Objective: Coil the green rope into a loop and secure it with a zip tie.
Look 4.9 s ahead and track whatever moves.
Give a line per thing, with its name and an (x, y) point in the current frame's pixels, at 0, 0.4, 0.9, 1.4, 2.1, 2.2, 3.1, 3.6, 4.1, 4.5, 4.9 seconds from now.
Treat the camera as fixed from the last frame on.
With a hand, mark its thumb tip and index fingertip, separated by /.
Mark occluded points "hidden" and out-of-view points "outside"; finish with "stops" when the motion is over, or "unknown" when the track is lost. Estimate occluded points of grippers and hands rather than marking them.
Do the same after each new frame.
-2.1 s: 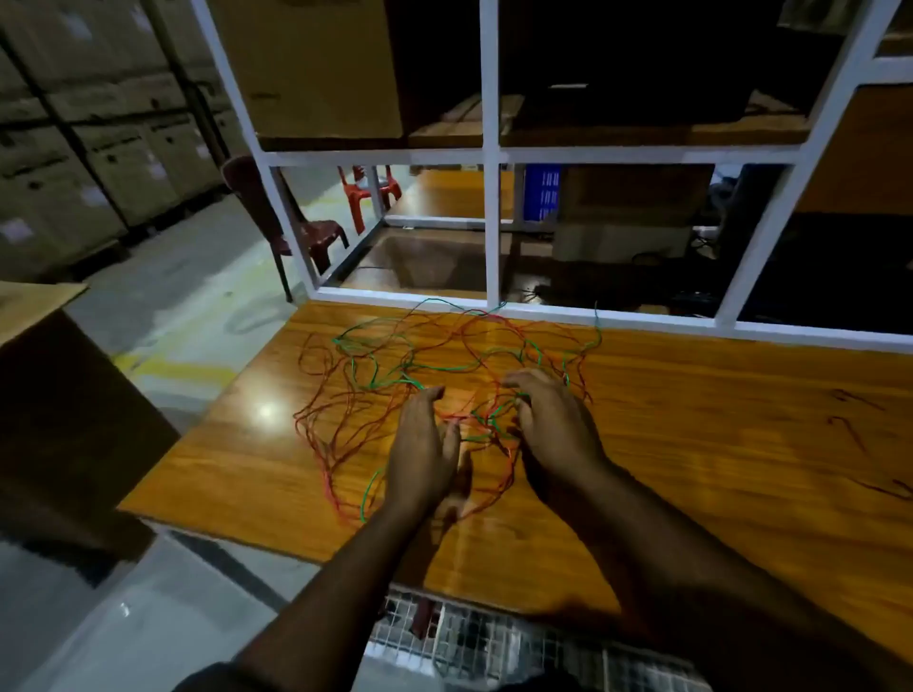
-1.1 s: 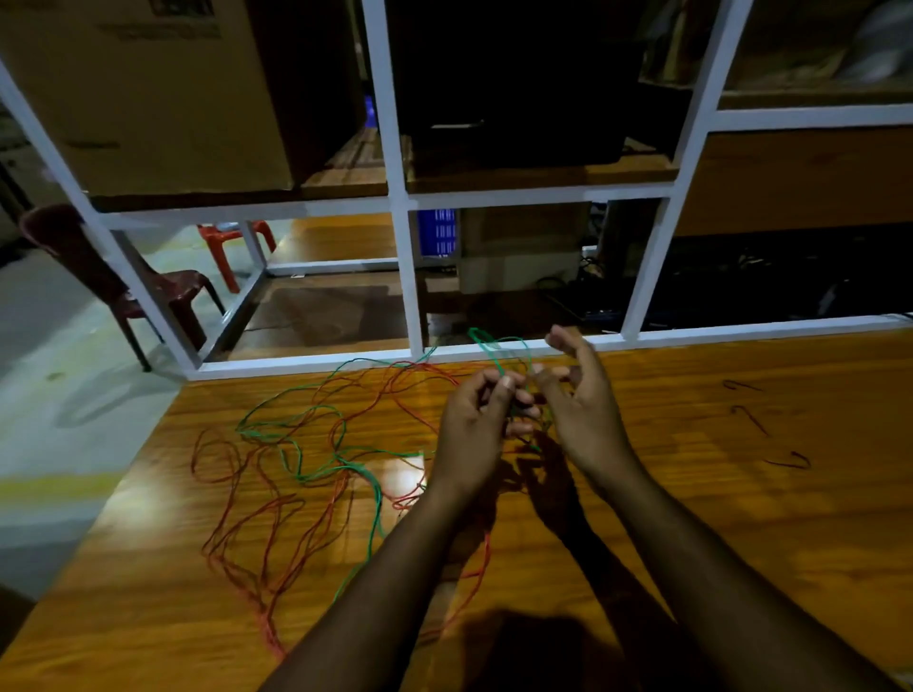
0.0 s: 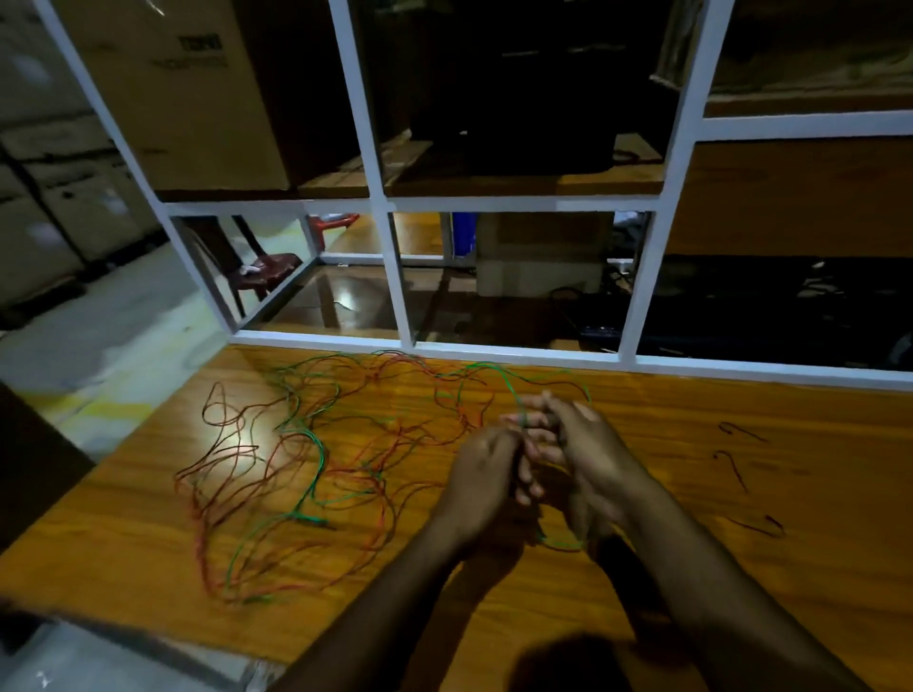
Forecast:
green rope: (492, 399) (511, 428) (465, 397) (561, 412) (547, 376) (546, 389) (557, 392) (575, 387) (543, 431) (542, 438) (562, 388)
left hand: (511, 432)/(531, 460) (511, 417)/(488, 376) (424, 366)/(420, 402) (562, 404)/(546, 423) (542, 374)/(539, 384) (558, 381)/(551, 388) (560, 371)/(555, 401) (485, 365)/(477, 401) (552, 426)/(555, 437) (523, 456)/(545, 439) (476, 380)/(475, 412)
right hand: (541, 396)/(516, 400) (552, 417)/(551, 450) (642, 428)/(627, 459) (585, 401)/(573, 415) (576, 409)/(568, 347) (558, 402)/(544, 365) (563, 384)/(544, 370) (729, 411)/(711, 410) (550, 402)/(537, 390) (547, 429)/(557, 424) (608, 389)/(619, 392)

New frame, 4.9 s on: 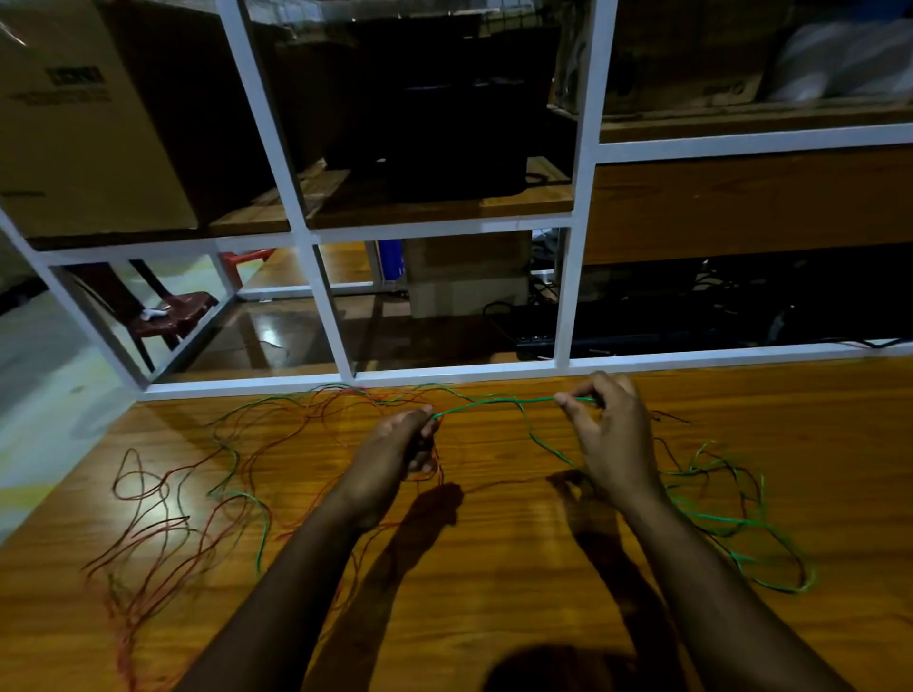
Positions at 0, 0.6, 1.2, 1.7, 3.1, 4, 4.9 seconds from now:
green rope: (514, 404) (503, 403) (466, 395) (458, 454) (574, 457) (488, 438) (464, 416)
left hand: (429, 408)/(432, 441) (399, 386)/(408, 400) (412, 372)/(417, 376) (425, 390)/(437, 407) (529, 417)/(545, 441) (464, 394)/(466, 415) (442, 368)/(430, 393)
right hand: (555, 398)/(565, 400) (549, 438)/(551, 424) (484, 411)/(471, 435) (445, 462)/(447, 488) (569, 384)/(577, 404) (508, 405)/(523, 447) (537, 396)/(545, 394)

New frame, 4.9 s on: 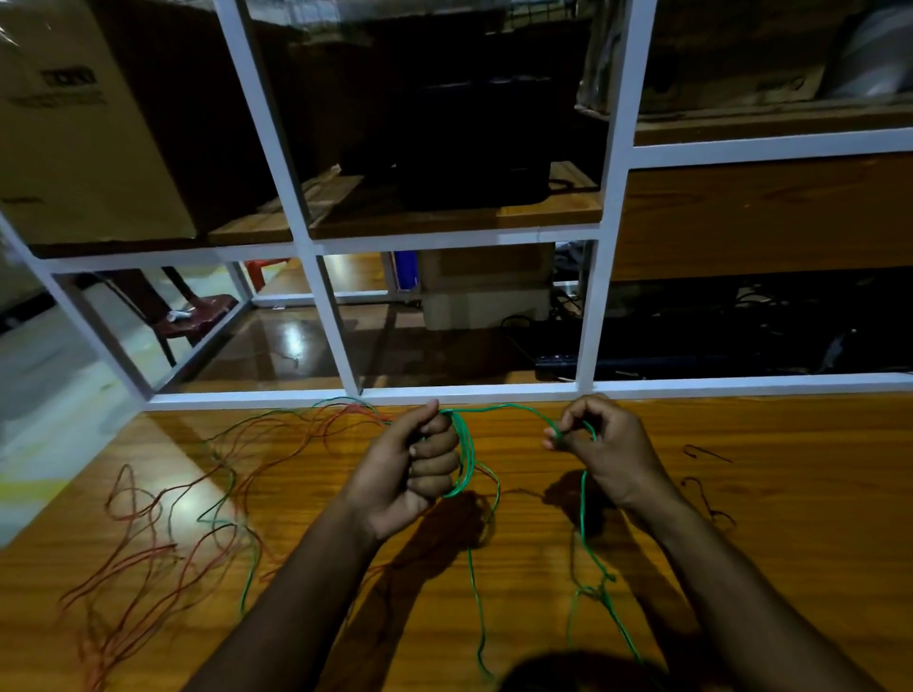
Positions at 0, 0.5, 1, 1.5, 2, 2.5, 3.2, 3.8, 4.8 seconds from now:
green rope: (468, 457) (435, 400) (485, 434) (479, 424) (456, 435) (476, 400) (509, 412) (436, 417) (388, 339)
left hand: (444, 402)/(430, 431) (409, 336)/(426, 354) (481, 405)/(478, 442) (467, 375)/(478, 415) (434, 356)/(479, 370) (460, 365)/(463, 386) (490, 393)/(479, 444) (415, 335)/(447, 362) (346, 299)/(339, 337)
right hand: (554, 433)/(563, 432) (483, 495)/(468, 502) (528, 382)/(530, 406) (530, 378)/(531, 404) (475, 476)/(471, 499) (524, 388)/(522, 424) (551, 365)/(538, 380) (461, 496)/(459, 522) (566, 509)/(592, 546)

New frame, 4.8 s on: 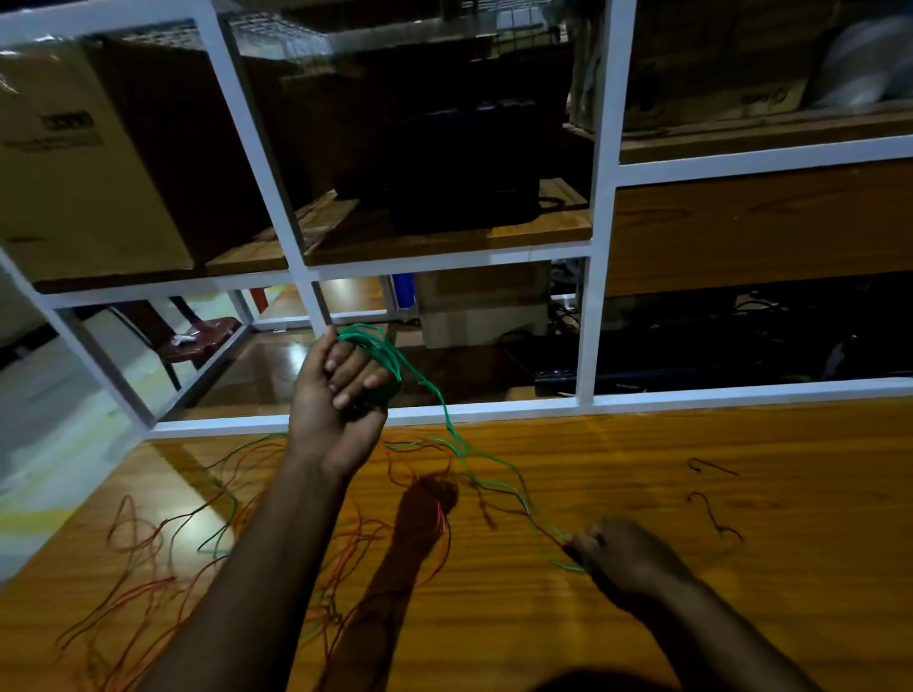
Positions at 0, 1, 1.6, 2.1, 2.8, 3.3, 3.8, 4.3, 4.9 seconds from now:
green rope: (382, 364) (506, 440) (515, 428) (466, 419) (517, 419) (482, 402) (431, 410) (484, 412) (470, 440)
left hand: (338, 328)/(331, 367) (481, 404)/(488, 442) (476, 402)/(480, 448) (412, 387)/(433, 428) (493, 383)/(509, 427) (448, 370)/(458, 409) (399, 355)/(414, 380) (507, 410)/(489, 439) (472, 418)/(480, 448)
right hand: (569, 530)/(597, 567) (529, 448)/(531, 429) (639, 410)/(633, 409) (649, 449)/(640, 463) (581, 505)/(559, 442) (540, 490)/(531, 460) (520, 482)/(504, 512) (545, 405)/(535, 412) (534, 408)/(526, 412)

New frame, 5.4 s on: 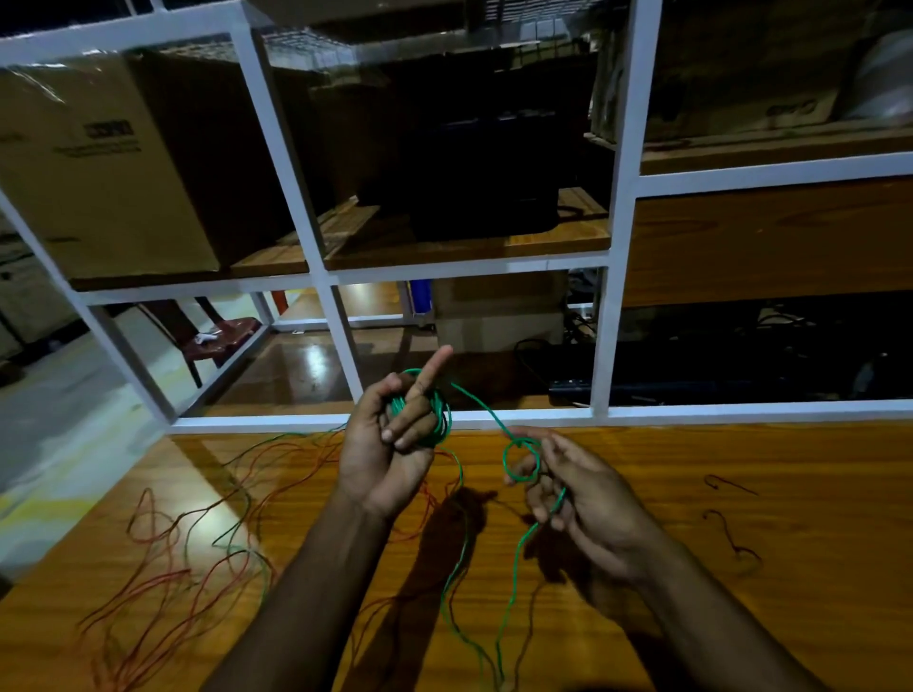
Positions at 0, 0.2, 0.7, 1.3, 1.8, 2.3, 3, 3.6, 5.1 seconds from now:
green rope: (428, 414) (427, 395) (456, 423) (505, 450) (453, 408) (457, 432) (468, 407) (531, 459) (432, 399)
left hand: (401, 379)/(399, 387) (397, 363)/(405, 354) (476, 422)/(469, 447) (502, 412)/(474, 451) (456, 393)/(488, 408) (504, 463)/(477, 460) (458, 370)/(486, 368) (539, 428)/(512, 462) (457, 399)/(480, 410)
right hand: (538, 443)/(507, 433) (512, 493)/(495, 506) (562, 429)/(549, 458) (591, 405)/(587, 430) (478, 515)/(476, 507) (571, 423)/(569, 428) (494, 507)/(504, 534) (561, 406)/(578, 430) (478, 503)/(487, 528)

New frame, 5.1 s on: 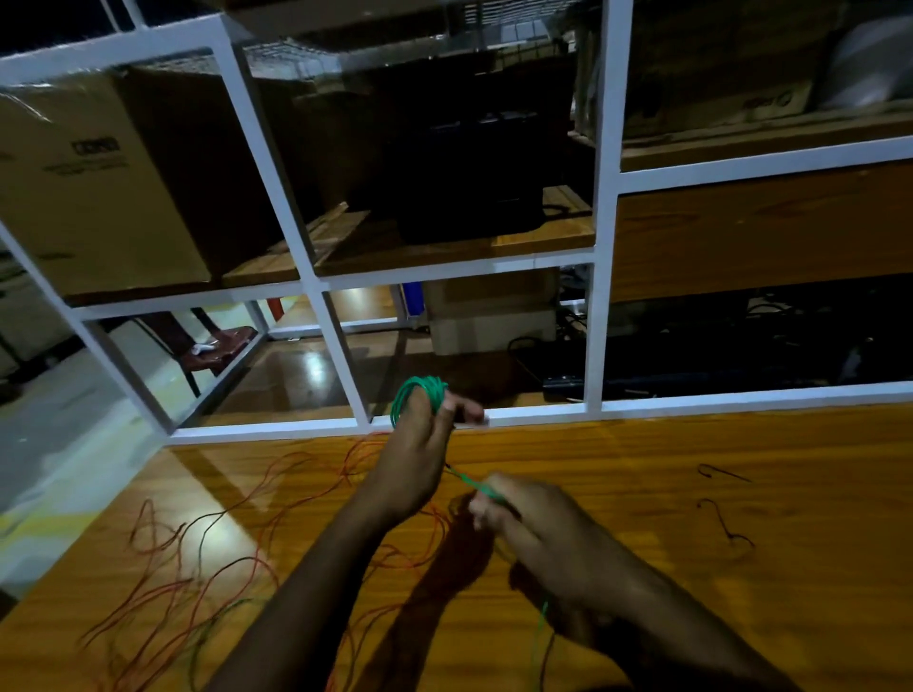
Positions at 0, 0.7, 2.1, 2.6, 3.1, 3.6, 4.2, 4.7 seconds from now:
green rope: (422, 399) (427, 381) (499, 460) (417, 385) (488, 433) (422, 392) (448, 390) (486, 464)
left hand: (447, 398)/(470, 408) (411, 348)/(441, 347) (449, 393)/(511, 488) (369, 351)/(447, 356) (444, 369)/(496, 443) (405, 361)/(472, 370) (378, 343)/(477, 380) (445, 407)/(493, 488)
right hand: (469, 499)/(479, 523) (485, 469)/(487, 517) (539, 383)/(534, 403) (460, 498)/(462, 517) (526, 376)/(531, 399) (462, 471)/(463, 485) (491, 462)/(484, 485) (531, 384)/(528, 403)

